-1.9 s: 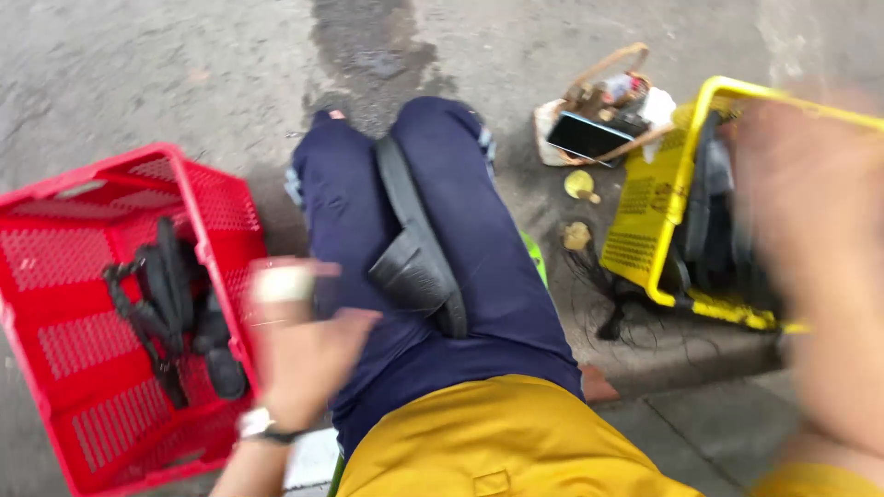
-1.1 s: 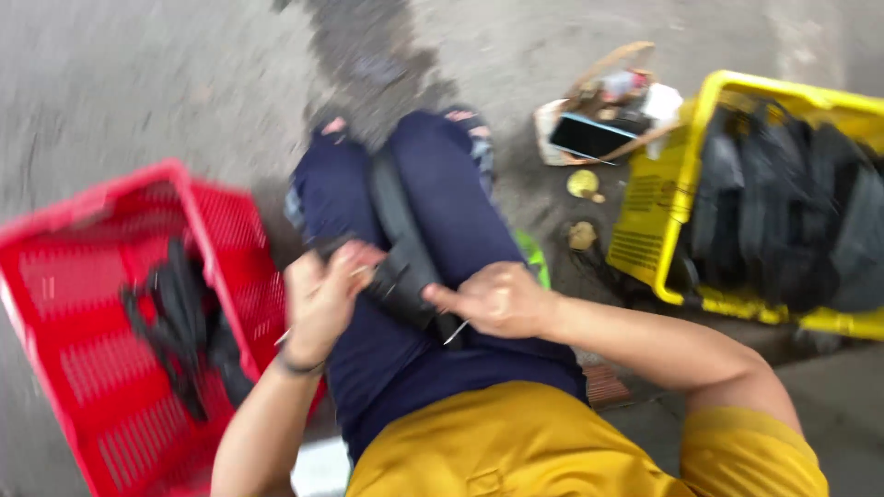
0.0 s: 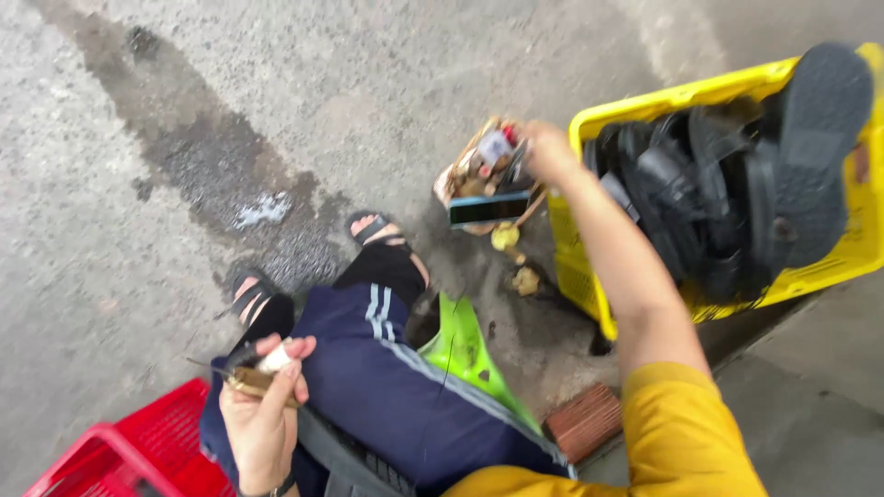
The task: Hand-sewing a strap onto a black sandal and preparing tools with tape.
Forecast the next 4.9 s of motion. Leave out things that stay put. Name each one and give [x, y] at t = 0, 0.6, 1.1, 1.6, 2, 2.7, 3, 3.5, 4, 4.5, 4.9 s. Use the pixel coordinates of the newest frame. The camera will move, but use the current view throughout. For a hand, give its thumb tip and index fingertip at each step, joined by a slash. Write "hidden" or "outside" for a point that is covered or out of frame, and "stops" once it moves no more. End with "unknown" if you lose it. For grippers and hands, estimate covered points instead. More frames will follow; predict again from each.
wooden-handled sewing awl: [257, 382] [240, 375] [238, 378] [247, 371] stops
crumpled white tissue: [543, 145] [543, 145] [543, 145] [541, 143] [541, 125] [537, 135] [540, 137] [536, 140] [530, 142] [634, 111] [636, 299]
right hand: [526, 152]/[519, 145] [537, 156]/[514, 157] [535, 171]/[515, 167] [543, 172]/[542, 178] [534, 147]/[529, 140] [523, 155]/[535, 139] [541, 167]/[537, 162] [554, 153]/[528, 112] [542, 166]/[538, 150] [623, 147]/[619, 131] [625, 330]/[627, 312]

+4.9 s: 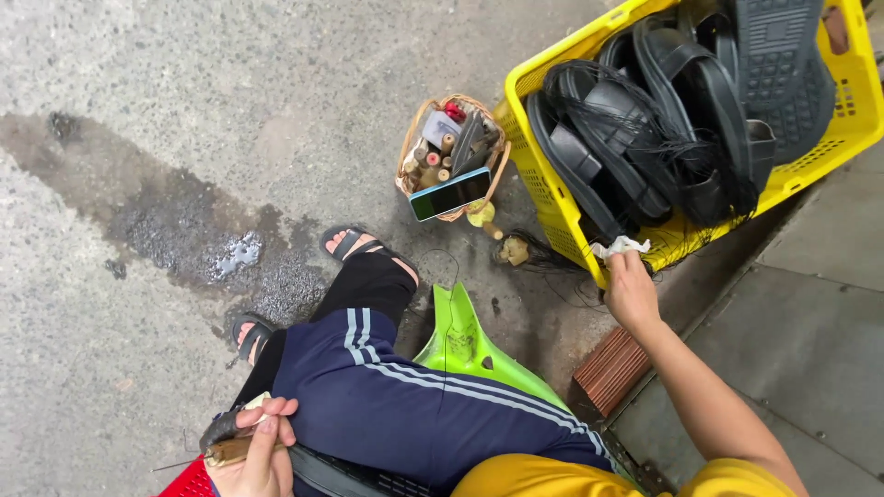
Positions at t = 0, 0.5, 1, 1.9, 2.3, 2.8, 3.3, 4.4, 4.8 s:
smartphone in light blue case: [450, 195] [461, 185] [392, 215] [287, 426] stops
wooden-handled sewing awl: [231, 450] [230, 461] [222, 478] [217, 471] [214, 468] [217, 465] [216, 469] [214, 474] [211, 475]
crumpled white tissue: [620, 248] [594, 265] stops
small wicker tool basket: [450, 156] [450, 156] [450, 156] [435, 167] [443, 169] [440, 167] [438, 164] [442, 166] [458, 170]
left hand: [271, 420]/[259, 413] [268, 429]/[257, 421] [253, 465]/[234, 432] [252, 470]/[230, 430] [247, 467]/[230, 428] [253, 464]/[225, 423] [249, 467]/[220, 427] [248, 472]/[219, 427] [248, 468]/[228, 423]
right hand: [616, 283]/[613, 265] [432, 217]/[410, 201] [393, 232]/[406, 218] [472, 176]/[450, 125] [489, 168]/[477, 164] [472, 177]/[483, 181] [467, 172]/[453, 172] [454, 197]/[461, 202] [470, 227]/[468, 213]

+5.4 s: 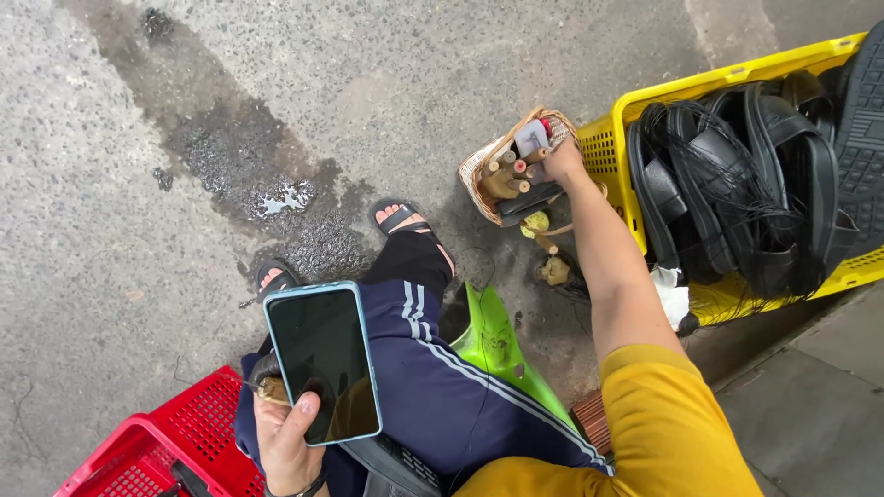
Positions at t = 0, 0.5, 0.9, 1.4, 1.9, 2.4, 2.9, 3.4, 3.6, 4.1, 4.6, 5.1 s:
wooden-handled sewing awl: [272, 391] [275, 385] [282, 378] [280, 384] [273, 390] [281, 373] [276, 380] [277, 392] [280, 392] [282, 387] [283, 385] [272, 393]
translucent grey plastic case: [532, 138] [526, 179] [530, 170] [530, 170] [530, 170] [530, 170] [530, 170] [530, 170] [530, 170] [530, 170] [525, 176] [536, 140]
right hand: [544, 156]/[556, 140] [539, 157]/[530, 156] [520, 141]/[528, 137] [537, 135]/[553, 132] [620, 208]/[624, 200] [557, 200]/[566, 170] [609, 188]/[600, 177] [552, 151]/[558, 153] [576, 157]/[576, 155] [553, 147]/[535, 150] [543, 151]/[522, 142] [545, 148]/[541, 127]

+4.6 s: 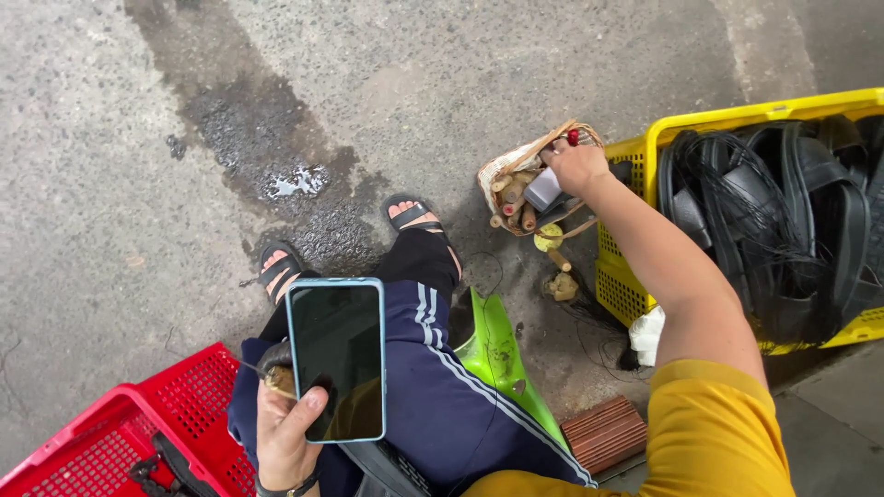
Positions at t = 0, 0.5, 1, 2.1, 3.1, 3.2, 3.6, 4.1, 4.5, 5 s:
smartphone in light blue case: [337, 360] [326, 372] [328, 369] [324, 403] outside outside stops
wooden-handled sewing awl: [280, 381] [271, 390] [270, 390] [269, 408] outside outside outside outside outside outside
translucent grey plastic case: [544, 189] [561, 155] [583, 143] stops
black glove with red cuff: hidden hidden hidden [611, 283] outside outside outside outside outside outside
left hand: [319, 389]/[298, 349] [311, 395]/[296, 348] [310, 399]/[294, 358] [314, 409]/[290, 349] outside outside outside outside outside outside
right hand: [567, 166]/[546, 154] [570, 163]/[568, 142] [541, 173]/[539, 176] [591, 214]/[587, 214] outside outside outside outside outside outside

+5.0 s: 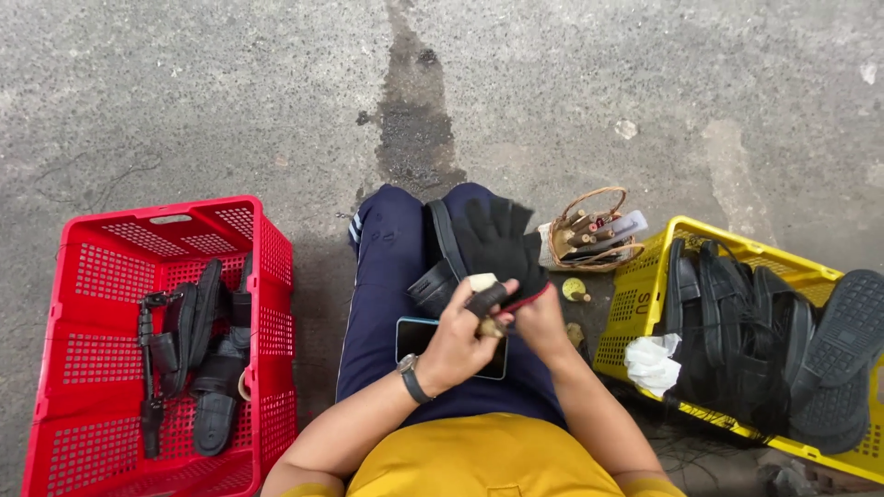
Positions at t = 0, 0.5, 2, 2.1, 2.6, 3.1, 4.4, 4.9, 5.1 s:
smartphone in light blue case: [435, 345] [435, 345] [435, 345] [435, 345] [435, 345] [435, 345] [435, 345] [456, 341] [458, 345]
wooden-handled sewing awl: [489, 329] [481, 341] [502, 399] [494, 393] [488, 381] [414, 290] [393, 319] [373, 333] [392, 329]
black glove with red cuff: [500, 248] [509, 254] [503, 286] [517, 280] [546, 285] [536, 289] [578, 313] [566, 361] [562, 370]
left hand: [512, 316]/[518, 281] [521, 330]/[526, 332] [536, 393]/[546, 400] [534, 392]/[538, 402] [532, 386]/[541, 383] [453, 285]/[441, 256] [435, 311]/[435, 299] [406, 331]/[404, 305] [425, 337]/[419, 299]
right hand: [504, 278]/[499, 263] [511, 243]/[514, 235] [479, 292]/[490, 203] [521, 221]/[505, 186] [573, 209]/[546, 220] [585, 270]/[528, 201] [567, 264]/[540, 258] [529, 341]/[526, 307] [509, 355]/[505, 332]

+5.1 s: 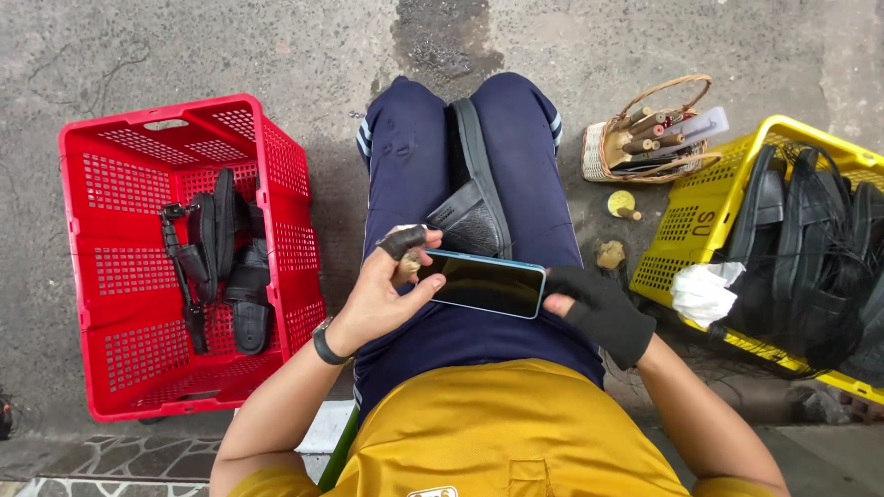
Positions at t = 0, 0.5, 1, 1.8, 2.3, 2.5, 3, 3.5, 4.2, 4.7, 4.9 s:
smartphone in light blue case: [482, 284] [516, 257] [467, 214] [513, 211] [513, 213] [509, 210] [498, 200] [500, 205] [508, 212] [529, 238] [530, 237]
wooden-handled sewing awl: [406, 268] [430, 265] [398, 224] [429, 178] [432, 170] [423, 167] [405, 163] [409, 166] [419, 169] [459, 186] [460, 184]
black glove with red cuff: [602, 313] [612, 252] [569, 306] [587, 270] [587, 279] stops
left hand: [444, 277]/[437, 234] [472, 276]/[484, 239] [387, 192]/[420, 171] [477, 153]/[480, 144] [479, 150]/[481, 138] [470, 143]/[473, 134] [452, 131]/[459, 124] [455, 142]/[459, 130] [465, 145]/[471, 136] [513, 173]/[512, 163] [511, 172]/[510, 163]
right hand: [541, 294]/[538, 266] [560, 207]/[561, 195] [539, 256]/[541, 227] [524, 274]/[529, 179] [561, 216]/[534, 184] [536, 240]/[529, 202] [522, 264]/[530, 198] [506, 278]/[517, 198] [500, 275]/[515, 197] [516, 242]/[530, 183] [547, 235]/[533, 191]

